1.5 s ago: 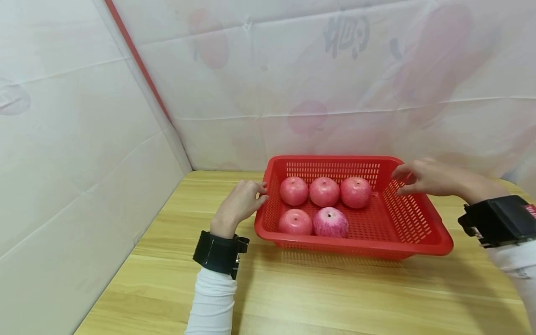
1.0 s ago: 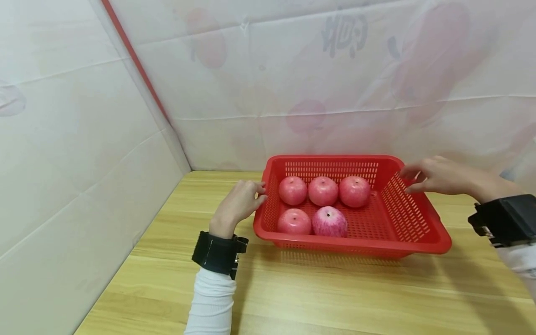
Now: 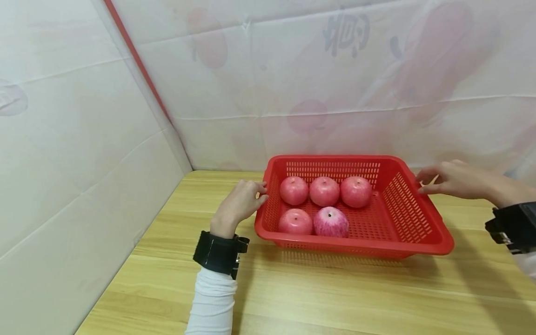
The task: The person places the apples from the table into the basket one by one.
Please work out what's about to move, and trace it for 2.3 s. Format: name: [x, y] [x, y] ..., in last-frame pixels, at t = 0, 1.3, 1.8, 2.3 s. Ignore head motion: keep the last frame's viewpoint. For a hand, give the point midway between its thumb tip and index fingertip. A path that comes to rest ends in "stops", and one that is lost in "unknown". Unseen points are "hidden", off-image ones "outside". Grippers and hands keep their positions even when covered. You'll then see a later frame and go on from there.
right hand: [424, 193] [448, 195] [458, 195] [470, 199]

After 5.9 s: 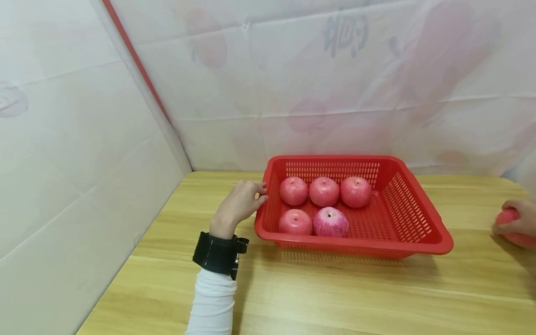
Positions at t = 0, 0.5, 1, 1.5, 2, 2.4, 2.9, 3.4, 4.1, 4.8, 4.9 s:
red apple: hidden [503, 204] [489, 194] [480, 189] [470, 187] [461, 185] [451, 183] [438, 182] [427, 181] [410, 181] [407, 181]

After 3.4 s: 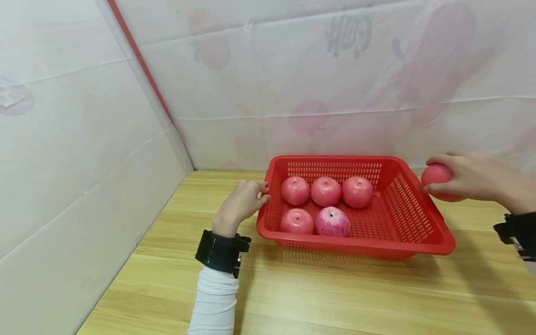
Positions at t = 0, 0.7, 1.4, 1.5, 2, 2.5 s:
red apple: [441, 182] [430, 182] [413, 181] [410, 181] [398, 182] hidden
right hand: [435, 177] [422, 178] [405, 180] [402, 180] [392, 183] unknown

